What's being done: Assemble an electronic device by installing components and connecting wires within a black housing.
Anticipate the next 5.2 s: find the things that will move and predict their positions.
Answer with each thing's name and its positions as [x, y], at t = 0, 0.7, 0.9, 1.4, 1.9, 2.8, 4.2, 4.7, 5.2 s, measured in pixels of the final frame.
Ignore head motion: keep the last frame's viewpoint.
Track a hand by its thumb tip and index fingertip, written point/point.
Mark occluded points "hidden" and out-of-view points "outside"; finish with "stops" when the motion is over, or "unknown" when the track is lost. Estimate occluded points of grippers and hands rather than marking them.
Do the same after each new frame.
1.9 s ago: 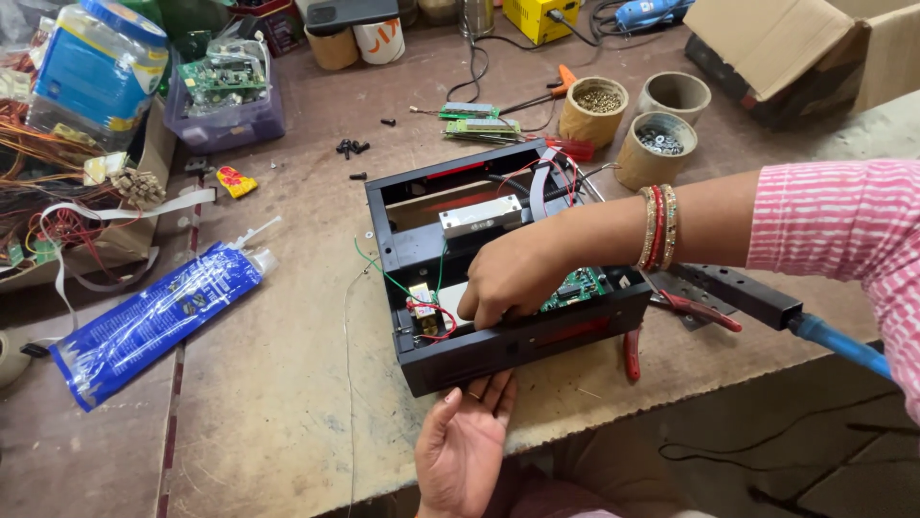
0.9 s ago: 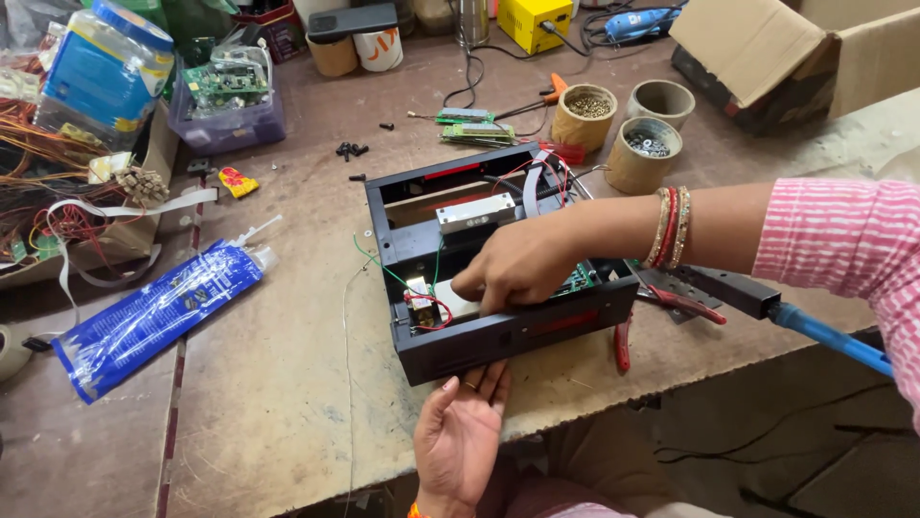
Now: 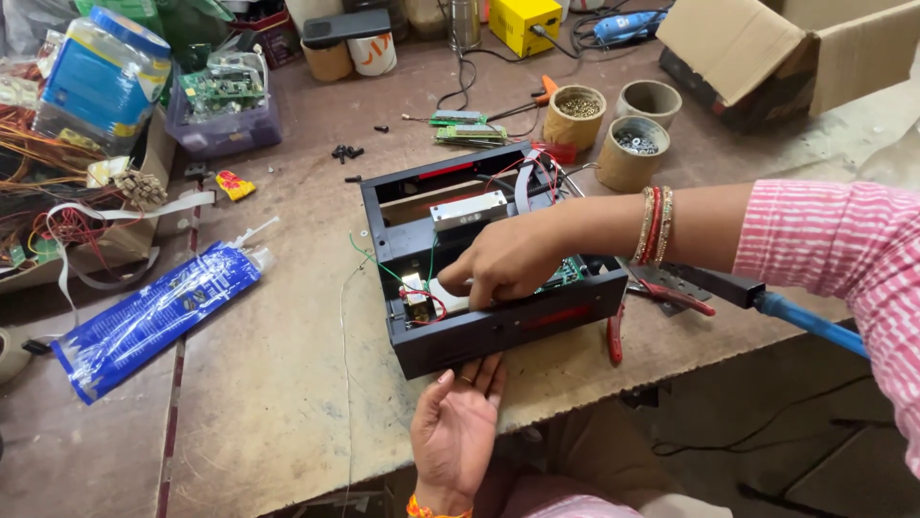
green-handled nut driver: [574, 189] [574, 189] [574, 189] [598, 220] [615, 88] [497, 248] [503, 245] [492, 266] [492, 269]
left hand: [446, 377]/[453, 339] [442, 375]/[454, 333] [442, 374]/[453, 335] [432, 373]/[439, 326] [434, 365]/[448, 333] [428, 367]/[449, 337] [439, 366]/[458, 337] [447, 367]/[460, 336] [448, 369]/[463, 336]
right hand: [503, 300]/[492, 306] [497, 300]/[489, 303] [495, 292]/[486, 300] [603, 213]/[588, 220] [652, 104]/[649, 73] [499, 245]/[491, 228] [488, 260]/[482, 220] [480, 282]/[465, 238] [483, 268]/[463, 212]

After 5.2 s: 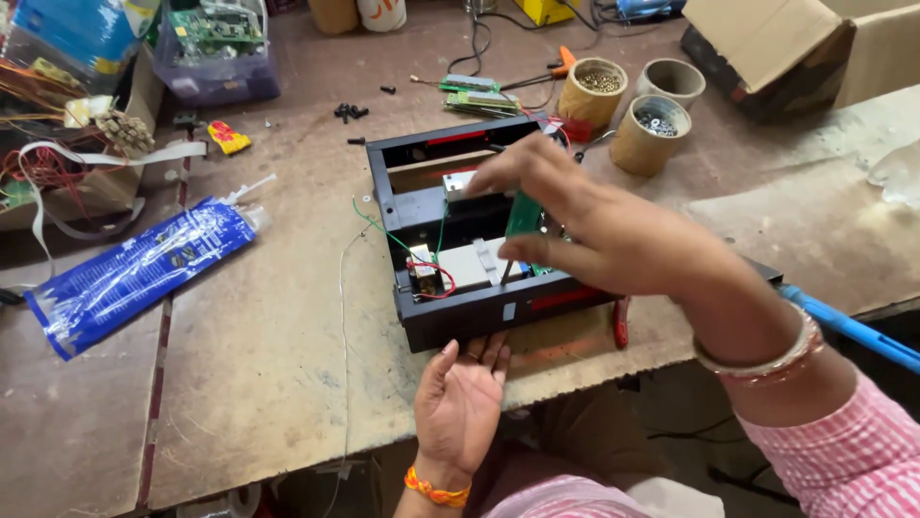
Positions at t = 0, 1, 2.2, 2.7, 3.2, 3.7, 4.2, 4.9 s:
right hand: [498, 241]/[481, 180] [503, 248]/[464, 200] [496, 212]/[509, 173] [496, 250]/[474, 219] [494, 221]/[495, 181] [481, 222]/[474, 184] [501, 233]/[492, 184] [502, 246]/[463, 213]

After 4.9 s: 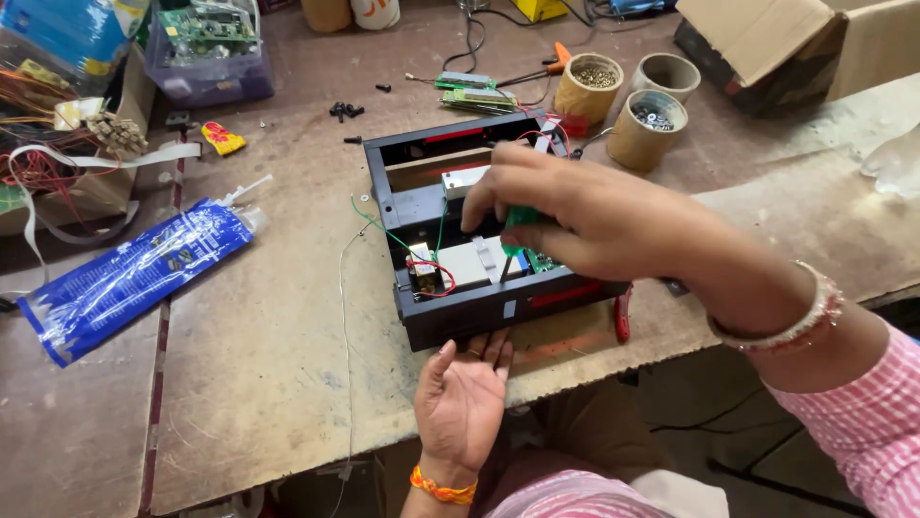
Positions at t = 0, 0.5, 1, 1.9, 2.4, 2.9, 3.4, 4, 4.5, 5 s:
right hand: [501, 251]/[462, 218] [503, 222]/[501, 172] [483, 236]/[453, 200] [510, 260]/[469, 214] [487, 223]/[474, 171] [513, 234]/[498, 174] [491, 244]/[453, 195] [500, 266]/[460, 224] [494, 246]/[473, 216] [484, 212]/[501, 185]

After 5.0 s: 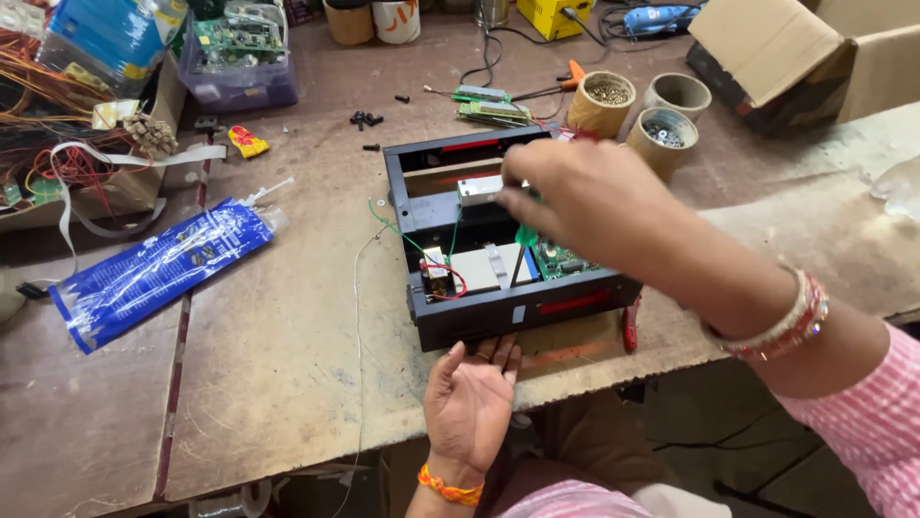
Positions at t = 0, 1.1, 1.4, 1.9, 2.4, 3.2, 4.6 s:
green-handled nut driver: [526, 236] [520, 247] [526, 234] [531, 223] [417, 252] [417, 322] [612, 158]
left hand: [455, 352]/[472, 327] [452, 351]/[472, 325] [455, 351]/[474, 325] [450, 351]/[468, 339] [414, 229]/[437, 221] [418, 291]/[443, 287] [491, 351]/[491, 370]
right hand: [494, 214]/[511, 189] [517, 244]/[483, 211] [511, 205]/[536, 182] [507, 200]/[529, 177] [496, 217]/[494, 227] [487, 246]/[487, 246] [639, 138]/[631, 123]

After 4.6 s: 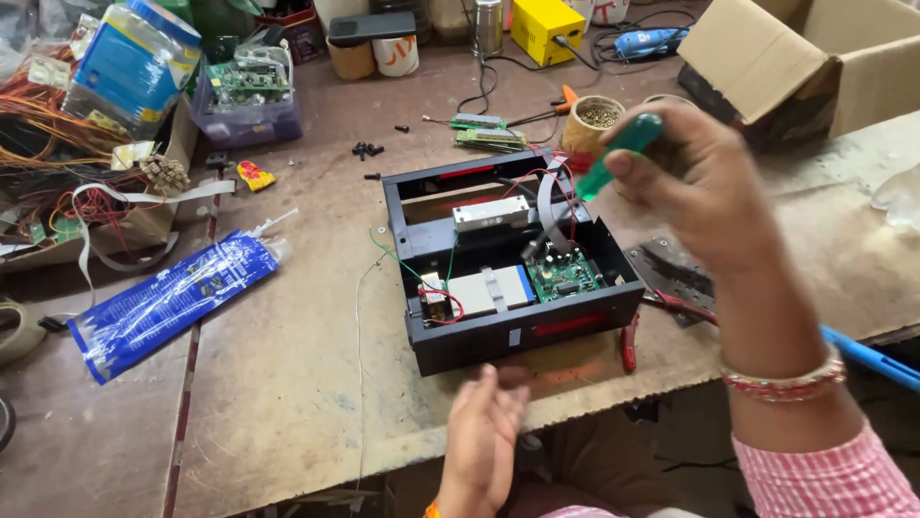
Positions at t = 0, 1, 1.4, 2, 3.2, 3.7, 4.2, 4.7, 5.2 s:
green-handled nut driver: [589, 184] [526, 323] [608, 178] [497, 155] [468, 189] [482, 183] [471, 197] [478, 189] [466, 195]
left hand: [488, 371]/[489, 389] [436, 322]/[461, 300] [433, 318]/[461, 294] [431, 323]/[458, 299] [437, 330]/[463, 310] [437, 335]/[461, 316] [435, 335]/[461, 316] [436, 334]/[460, 312] [439, 329]/[462, 309]
right hand: [612, 165]/[606, 150] [505, 325]/[501, 315] [553, 180]/[561, 171] [459, 126]/[485, 98] [450, 176]/[431, 158] [458, 151]/[468, 133] [465, 201]/[427, 174] [437, 167]/[420, 133] [456, 183]/[445, 148]

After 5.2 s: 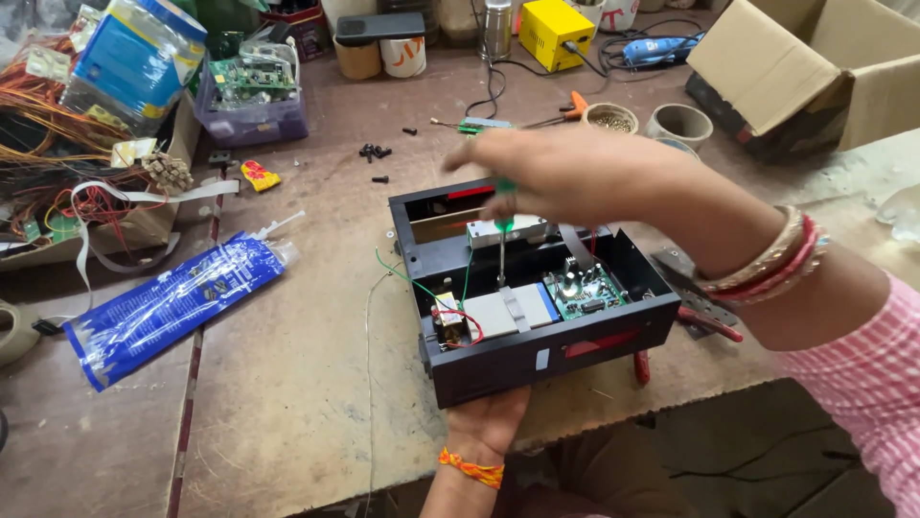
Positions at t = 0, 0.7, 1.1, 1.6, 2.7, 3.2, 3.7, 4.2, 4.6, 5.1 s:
green-handled nut driver: [505, 219] [517, 213] [511, 217] [523, 219] [511, 225] [506, 225] [508, 217] stops
right hand: [496, 207]/[484, 171] [493, 180]/[496, 163] [488, 188]/[500, 168] [503, 187]/[520, 166] [503, 218]/[459, 172] [499, 213]/[454, 190] [498, 207]/[463, 177] [494, 197]/[465, 162] [492, 202]/[464, 175] [484, 205]/[452, 161]

